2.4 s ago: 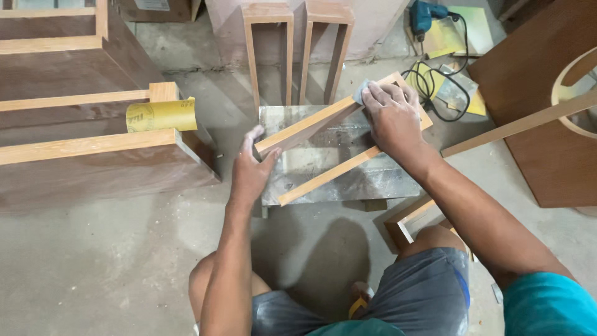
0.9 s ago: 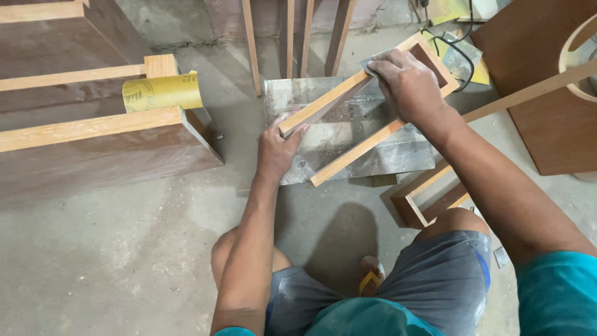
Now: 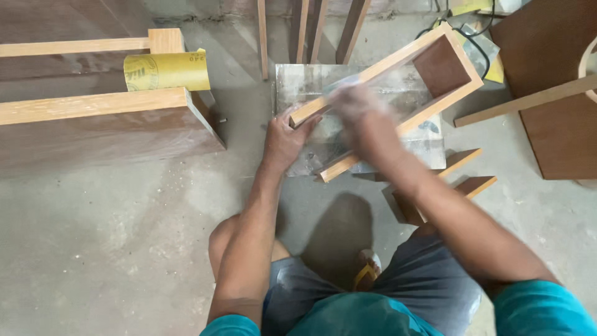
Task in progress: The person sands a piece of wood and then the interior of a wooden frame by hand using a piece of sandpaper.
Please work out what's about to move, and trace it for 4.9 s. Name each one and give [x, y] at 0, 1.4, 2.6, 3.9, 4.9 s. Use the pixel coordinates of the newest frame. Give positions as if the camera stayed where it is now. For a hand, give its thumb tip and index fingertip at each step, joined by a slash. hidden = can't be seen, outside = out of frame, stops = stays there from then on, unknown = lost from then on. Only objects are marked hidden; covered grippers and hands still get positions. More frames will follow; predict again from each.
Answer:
small gray sandpaper piece: [341, 90] [433, 33] [431, 33] [294, 135] [444, 103]
left hand: [313, 125]/[306, 121] [321, 120]/[317, 109] [324, 119]/[319, 115] [319, 125]/[310, 116] [354, 170]/[353, 154]
right hand: [350, 115]/[342, 102] [421, 52]/[414, 49] [439, 55]/[423, 51] [325, 154]/[312, 147] [437, 136]/[426, 119]

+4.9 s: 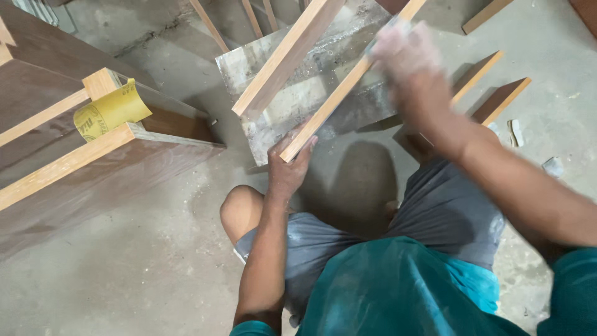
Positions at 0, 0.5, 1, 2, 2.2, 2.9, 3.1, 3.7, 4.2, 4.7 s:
U-shaped wooden frame: [326, 54] [317, 60] [310, 80] [332, 51] [332, 46] [330, 50] [331, 48] [331, 44] [318, 48] [322, 56]
small gray sandpaper piece: [382, 39] [284, 156] [315, 116] [398, 36] [406, 17] outside [401, 27] [364, 64] [457, 99] outside
left hand: [315, 145]/[310, 128] [311, 146]/[305, 130] [316, 149]/[309, 128] [316, 143]/[313, 126] [315, 142]/[314, 128] [317, 142]/[314, 133] [316, 143]/[312, 134] [314, 142]/[313, 142] [299, 146]/[277, 132] [365, 12]/outside
right hand: [391, 79]/[368, 65] [302, 170]/[278, 165] [342, 133]/[306, 136] [391, 62]/[394, 42] [414, 36]/[405, 22] [457, 8]/outside [414, 42]/[407, 28] [372, 91]/[352, 79] [456, 101]/[455, 94] outside

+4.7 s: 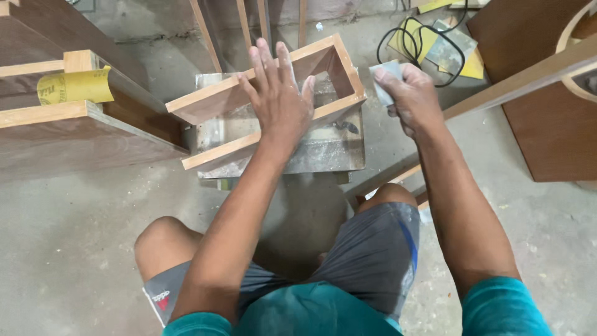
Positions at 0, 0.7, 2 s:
U-shaped wooden frame: [271, 103] [267, 95] [267, 91]
small gray sandpaper piece: [386, 81] [364, 73] [369, 44]
left hand: [312, 81]/[274, 50] [308, 89]/[284, 48] [252, 161]/[242, 152]
right hand: [381, 77]/[388, 87] [350, 71]/[366, 76] [351, 66]/[363, 56]

